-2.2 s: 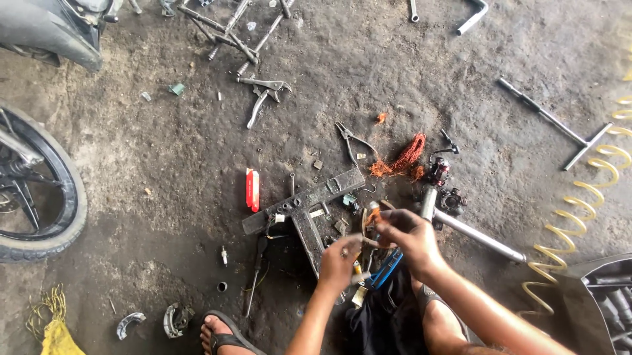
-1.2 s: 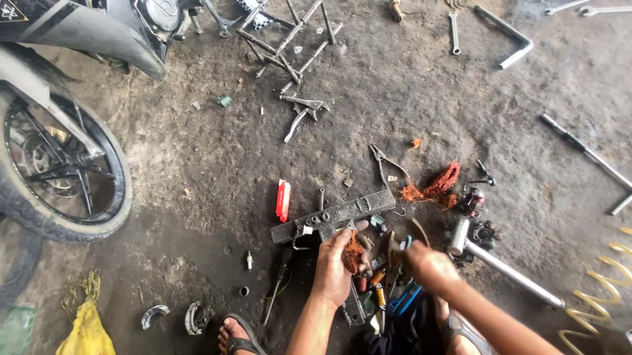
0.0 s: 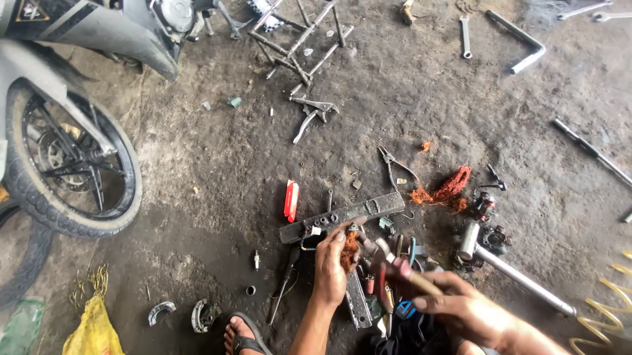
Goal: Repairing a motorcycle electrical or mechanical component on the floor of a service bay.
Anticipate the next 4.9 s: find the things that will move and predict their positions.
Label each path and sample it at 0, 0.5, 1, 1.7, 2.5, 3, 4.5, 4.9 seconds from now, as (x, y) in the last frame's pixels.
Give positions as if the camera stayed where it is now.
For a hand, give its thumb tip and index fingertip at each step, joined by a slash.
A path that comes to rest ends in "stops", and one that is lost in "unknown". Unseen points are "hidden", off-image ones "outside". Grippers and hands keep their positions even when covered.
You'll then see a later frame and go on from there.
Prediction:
small coil with copper wire: (351, 248) (356, 246) (361, 243) (356, 248) (364, 246) (366, 246) stops
left hand: (339, 232)/(361, 219) (337, 241)/(367, 224) (349, 257)/(368, 228) (336, 236)/(371, 240) (351, 237)/(376, 250) (357, 240)/(375, 245) (356, 239)/(377, 248) (358, 237)/(369, 250)
right hand: (416, 300)/(420, 280) (406, 294)/(389, 284) (408, 289)/(391, 294) (410, 311)/(396, 299) (413, 300)/(392, 279) (415, 304)/(397, 292) (403, 305)/(407, 283) (407, 310)/(407, 290)

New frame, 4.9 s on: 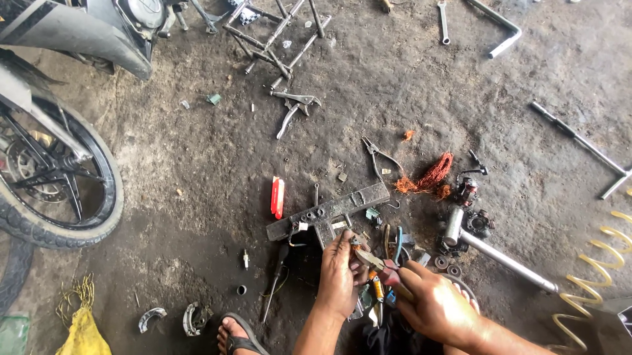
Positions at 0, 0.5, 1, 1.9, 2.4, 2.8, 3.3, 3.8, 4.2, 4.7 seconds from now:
small coil with copper wire: (354, 246) (353, 249) (351, 253) (356, 250) (356, 252) (357, 250) (361, 248) (364, 252) (347, 249) (370, 259)
red-handled cutting pliers: (387, 272) (386, 282) (384, 281) (386, 283) (385, 283) (385, 283) (388, 275) (396, 274) (399, 294) (400, 283)
left hand: (344, 233)/(356, 245) (342, 228)/(358, 243) (341, 231)/(352, 244) (345, 239)/(355, 249) (345, 241)/(357, 245) (348, 250)/(370, 254) (348, 246)/(366, 253) (353, 240)/(369, 247) (333, 232)/(354, 244) (367, 247)/(381, 244)
right hand: (396, 303)/(395, 283) (401, 309)/(394, 296) (402, 313)/(399, 290) (399, 305)/(390, 304) (391, 302)/(391, 276) (380, 306)/(393, 315) (387, 288)/(396, 273) (398, 286)/(402, 267) (411, 320)/(399, 287) (404, 298)/(392, 288)

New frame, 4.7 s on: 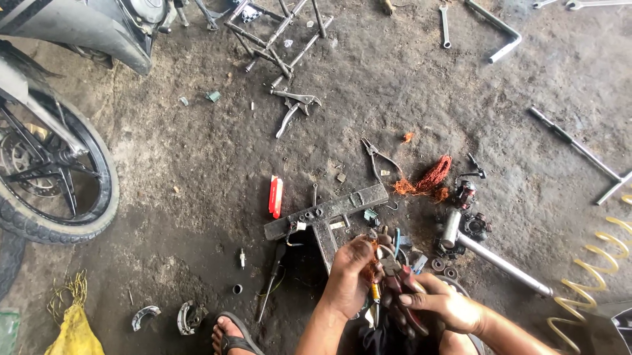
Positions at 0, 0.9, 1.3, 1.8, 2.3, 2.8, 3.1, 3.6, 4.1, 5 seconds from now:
small coil with copper wire: (371, 258) (360, 252) (369, 257) (382, 243) (381, 252) (388, 249) (385, 253) stops
red-handled cutting pliers: (400, 283) (395, 270) (400, 288) stops
left hand: (369, 246)/(382, 243) (379, 257)/(373, 257) (380, 263)/(371, 255) (391, 253)/(379, 237) (373, 245)/(369, 242) (382, 252)/(378, 247) (386, 257)/(375, 251) (389, 265)/(378, 260) (379, 252)/(377, 241) (383, 256)/(384, 252)
right hand: (404, 298)/(391, 287) (394, 250)/(393, 231) (380, 261)/(379, 252) (396, 237)/(387, 239) (385, 257)/(380, 241) (392, 253)/(394, 242) (392, 253)/(392, 251) (392, 250)/(390, 249) (391, 257)/(388, 246) (394, 250)/(391, 250)

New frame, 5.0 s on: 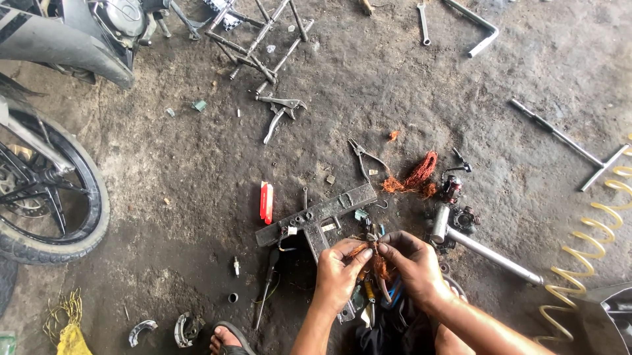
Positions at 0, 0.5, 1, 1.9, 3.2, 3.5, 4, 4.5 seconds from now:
small coil with copper wire: (373, 249) (376, 253) (367, 253) (368, 252) (374, 262) (375, 267) (377, 272) (375, 267)
left hand: (371, 253)/(372, 249) (370, 253)/(367, 245) (363, 254)/(361, 247) (364, 250)/(365, 246) (373, 270)/(376, 256) (371, 272)/(372, 262) (375, 273)/(373, 265) (374, 271)/(374, 260)

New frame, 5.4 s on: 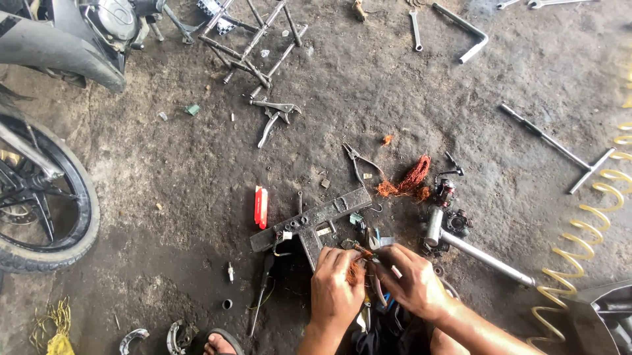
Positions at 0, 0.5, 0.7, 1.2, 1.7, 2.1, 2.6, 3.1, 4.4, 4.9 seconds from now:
small coil with copper wire: (365, 256) (369, 254) (367, 253) (368, 256) (369, 255) (362, 253) (363, 255) (358, 256) (316, 245) (332, 255)
red-handled cutting pliers: (378, 284) (378, 284) (378, 284) (378, 284) (378, 284) (378, 284) (378, 284) (378, 284) (380, 272) (362, 286)
left hand: (361, 263)/(354, 253) (363, 261)/(361, 258) (359, 258)/(357, 256) (357, 254)/(353, 255) (359, 257)/(358, 257) (355, 256)/(354, 256) (360, 260)/(355, 254) (354, 258)/(353, 256) (318, 243)/(315, 236) (335, 255)/(334, 246)
right hand: (378, 270)/(377, 255) (382, 264)/(385, 256) (380, 268)/(385, 257) (379, 270)/(385, 259) (380, 270)/(389, 258) (377, 261)/(374, 263) (369, 270)/(372, 254) (371, 271)/(366, 266) (388, 289)/(387, 262) (380, 306)/(366, 286)

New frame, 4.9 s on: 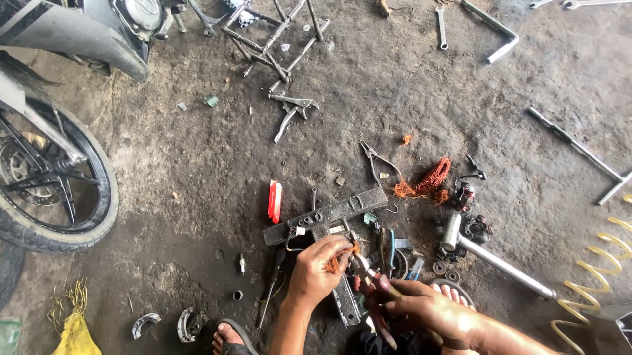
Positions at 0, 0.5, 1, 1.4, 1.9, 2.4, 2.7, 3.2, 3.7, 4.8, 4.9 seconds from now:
small coil with copper wire: (346, 253) (349, 261) (352, 263) (350, 258) (368, 271) (378, 262) (374, 263) (381, 262) stops
red-handled cutting pliers: (376, 286) (383, 279) (388, 281) (385, 287) (403, 261) (415, 255) (417, 253) (420, 254) (421, 250) (416, 252) (422, 250)
left hand: (348, 254)/(348, 244) (353, 259)/(355, 252) (357, 260)/(358, 252) (350, 260)/(347, 256) (369, 270)/(367, 263) (368, 263)/(364, 257) (379, 266)/(369, 260) (377, 260)/(360, 254) (373, 256)/(360, 252) (377, 259)/(370, 257) (380, 264)/(371, 260)
right hand: (390, 308)/(377, 287) (390, 294)/(381, 283) (381, 301)/(389, 297) (383, 312)/(388, 301) (376, 282)/(386, 259) (390, 274)/(394, 262) (390, 270)/(393, 264) (399, 269)/(399, 260) (390, 272)/(397, 264) (397, 269)/(389, 262) (399, 269)/(397, 256)

